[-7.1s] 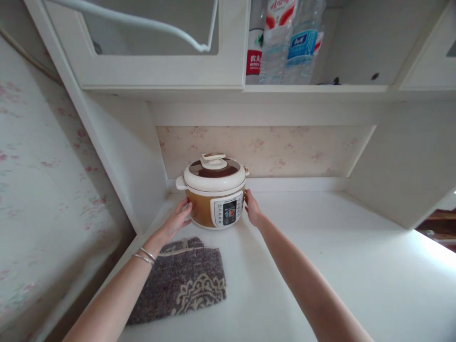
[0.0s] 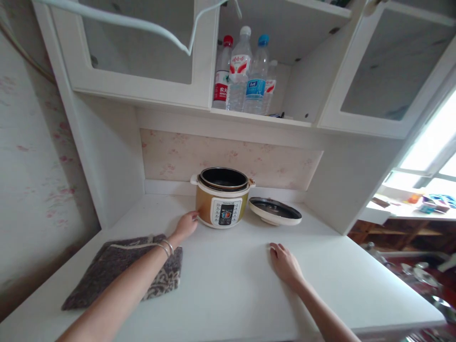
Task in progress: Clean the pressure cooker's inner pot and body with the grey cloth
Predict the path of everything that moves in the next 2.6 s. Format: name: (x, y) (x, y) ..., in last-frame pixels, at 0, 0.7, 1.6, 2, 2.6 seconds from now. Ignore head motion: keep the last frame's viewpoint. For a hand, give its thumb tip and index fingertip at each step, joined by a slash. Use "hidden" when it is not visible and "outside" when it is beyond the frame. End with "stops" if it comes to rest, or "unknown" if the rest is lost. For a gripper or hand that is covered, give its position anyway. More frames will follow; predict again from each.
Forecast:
gold inner pot with black lining: (223, 180) (225, 179) (224, 165) (188, 153) (141, 203)
left hand: (197, 219)/(200, 210) (209, 178)/(208, 178) (207, 147)/(202, 148) (163, 141)/(156, 142) (115, 195)/(103, 197)
right hand: (274, 248)/(269, 246) (274, 250)/(269, 248) (275, 249)/(269, 247) (274, 250)/(270, 249) (99, 319)/(97, 298)

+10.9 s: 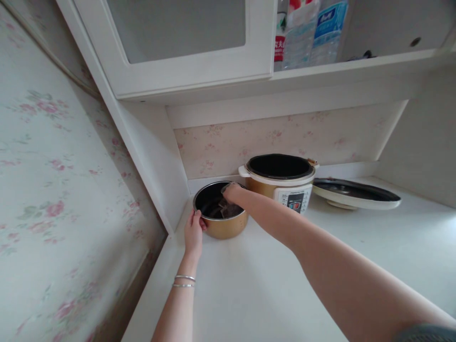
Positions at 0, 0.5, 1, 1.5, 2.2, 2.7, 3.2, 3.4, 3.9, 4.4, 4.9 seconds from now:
gold inner pot with black lining: (220, 210) (224, 211) (219, 208) (219, 210) (212, 205) (208, 204) stops
grey patterned cloth: (224, 192) (212, 196) (260, 189) (255, 214) (247, 225) (240, 230) (242, 234) (242, 236) (261, 233) (247, 239) (242, 227)
left hand: (201, 212)/(203, 214) (201, 212)/(202, 211) (199, 213)/(198, 208) (207, 216)/(204, 216) (210, 211)/(204, 217) (232, 213)/(229, 208) (208, 213)/(209, 208) (196, 216)/(196, 214) (196, 216)/(198, 217) (197, 216)/(199, 217) (205, 215)/(206, 217)

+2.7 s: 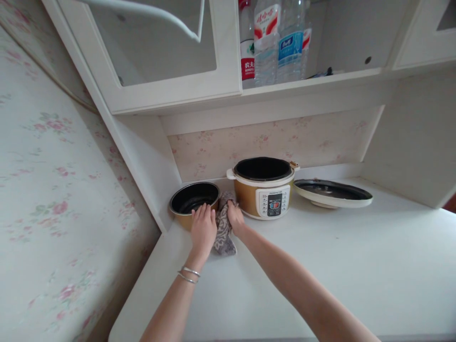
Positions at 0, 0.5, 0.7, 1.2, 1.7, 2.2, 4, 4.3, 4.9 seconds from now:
gold inner pot with black lining: (194, 204) (193, 208) (192, 208) (192, 207) (192, 207) (194, 207) (199, 199) (199, 199) (203, 199)
grey patterned cloth: (224, 228) (225, 232) (226, 233) (240, 230) (229, 236) (225, 225) (217, 224) (214, 224) (220, 224)
left hand: (214, 212)/(213, 208) (192, 212)/(194, 208) (182, 214)/(183, 213) (183, 214)/(185, 216) (183, 215)/(186, 216) (190, 214)/(192, 216) (202, 208)/(205, 199) (190, 205)/(188, 203) (189, 203)/(189, 200)

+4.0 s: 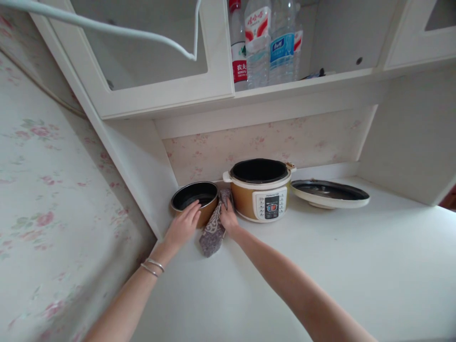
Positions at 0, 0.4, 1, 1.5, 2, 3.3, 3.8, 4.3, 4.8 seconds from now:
gold inner pot with black lining: (195, 203) (196, 203) (199, 203) (200, 204) (198, 203) (196, 203) (199, 202) (200, 202) (205, 203)
grey patterned cloth: (214, 229) (212, 229) (217, 229) (218, 229) (218, 229) (214, 230) (217, 229) (223, 236) (231, 247)
left hand: (198, 213)/(201, 203) (186, 210)/(184, 207) (185, 208)/(185, 205) (191, 209)/(192, 202) (204, 209)/(205, 204) (194, 212)/(195, 210) (180, 205)/(179, 197) (203, 219)/(207, 205) (241, 218)/(238, 210)

